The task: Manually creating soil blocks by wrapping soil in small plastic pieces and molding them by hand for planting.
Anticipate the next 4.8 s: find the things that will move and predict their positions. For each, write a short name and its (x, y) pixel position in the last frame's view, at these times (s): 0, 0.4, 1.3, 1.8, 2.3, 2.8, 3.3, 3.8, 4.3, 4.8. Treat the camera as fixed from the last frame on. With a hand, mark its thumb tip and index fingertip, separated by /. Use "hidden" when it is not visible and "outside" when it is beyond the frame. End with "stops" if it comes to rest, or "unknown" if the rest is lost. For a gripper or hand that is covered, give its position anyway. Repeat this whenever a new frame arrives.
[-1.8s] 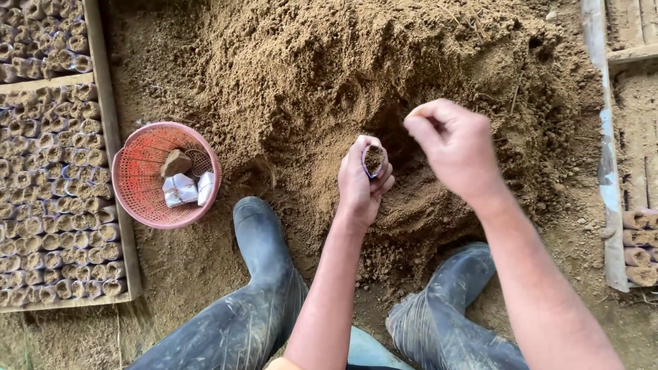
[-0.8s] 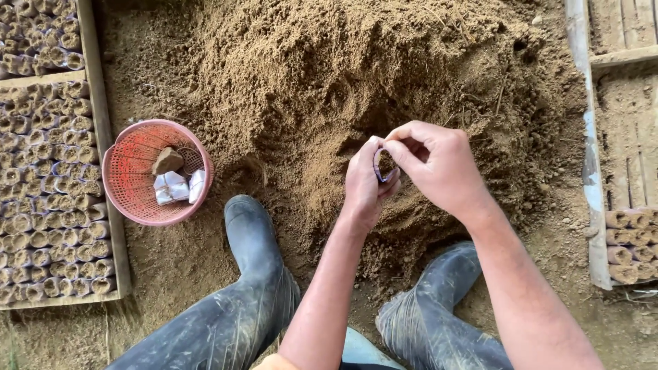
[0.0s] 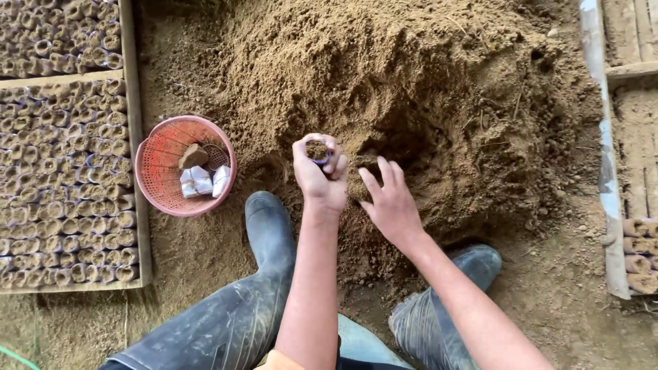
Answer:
small soil-filled plastic sleeve: (318, 151) (348, 158) (378, 162) (377, 159) stops
left hand: (312, 136)/(321, 142) (338, 145)/(347, 148) (367, 145)/(379, 147) (368, 144)/(382, 148) (371, 140)/(386, 145) (370, 139)/(386, 144) (364, 139)/(382, 144) stops
right hand: (370, 195)/(365, 169) (412, 156)/(405, 151) (389, 168)/(374, 144) (381, 171)/(371, 143) (376, 171)/(369, 143) (380, 163)/(380, 159) (389, 156)/(385, 153) (389, 160)/(379, 156) (396, 158)/(376, 150) (401, 161)/(370, 152)

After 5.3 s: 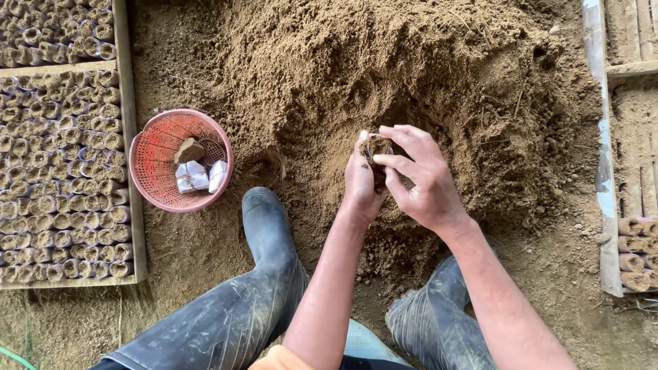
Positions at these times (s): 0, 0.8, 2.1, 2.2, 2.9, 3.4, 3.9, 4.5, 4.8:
left hand: (363, 137)/(382, 141) (364, 141)/(383, 140) (352, 142)/(367, 144) (352, 144)/(367, 146) (353, 143)/(374, 147) (358, 144)/(374, 148) (359, 142)/(376, 149) (362, 132)/(378, 144) (358, 138)/(374, 146)
right hand: (390, 164)/(374, 159) (391, 164)/(376, 141) (417, 147)/(403, 141) (418, 145)/(402, 138) (400, 163)/(391, 119) (393, 172)/(366, 141) (391, 166)/(368, 144) (408, 171)/(402, 157) (442, 143)/(420, 138)

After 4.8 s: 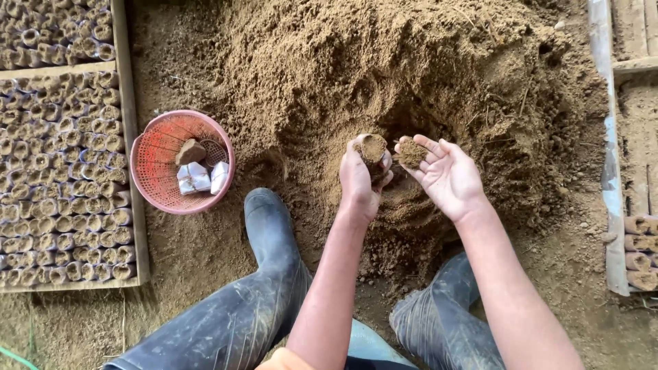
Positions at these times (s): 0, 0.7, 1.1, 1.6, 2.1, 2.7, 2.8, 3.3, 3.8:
left hand: (357, 135)/(373, 142) (366, 136)/(382, 143) (366, 134)/(383, 140) (371, 136)/(389, 142) (374, 136)/(390, 140) (363, 133)/(382, 140) (363, 134)/(381, 141) (358, 135)/(378, 142) (347, 140)/(367, 135)
right hand: (441, 139)/(420, 133) (411, 160)/(400, 116) (384, 166)/(375, 132) (392, 166)/(372, 133) (388, 173)/(368, 135) (385, 171)/(365, 135) (386, 169)/(367, 134) (382, 168)/(367, 133) (374, 167)/(379, 119)

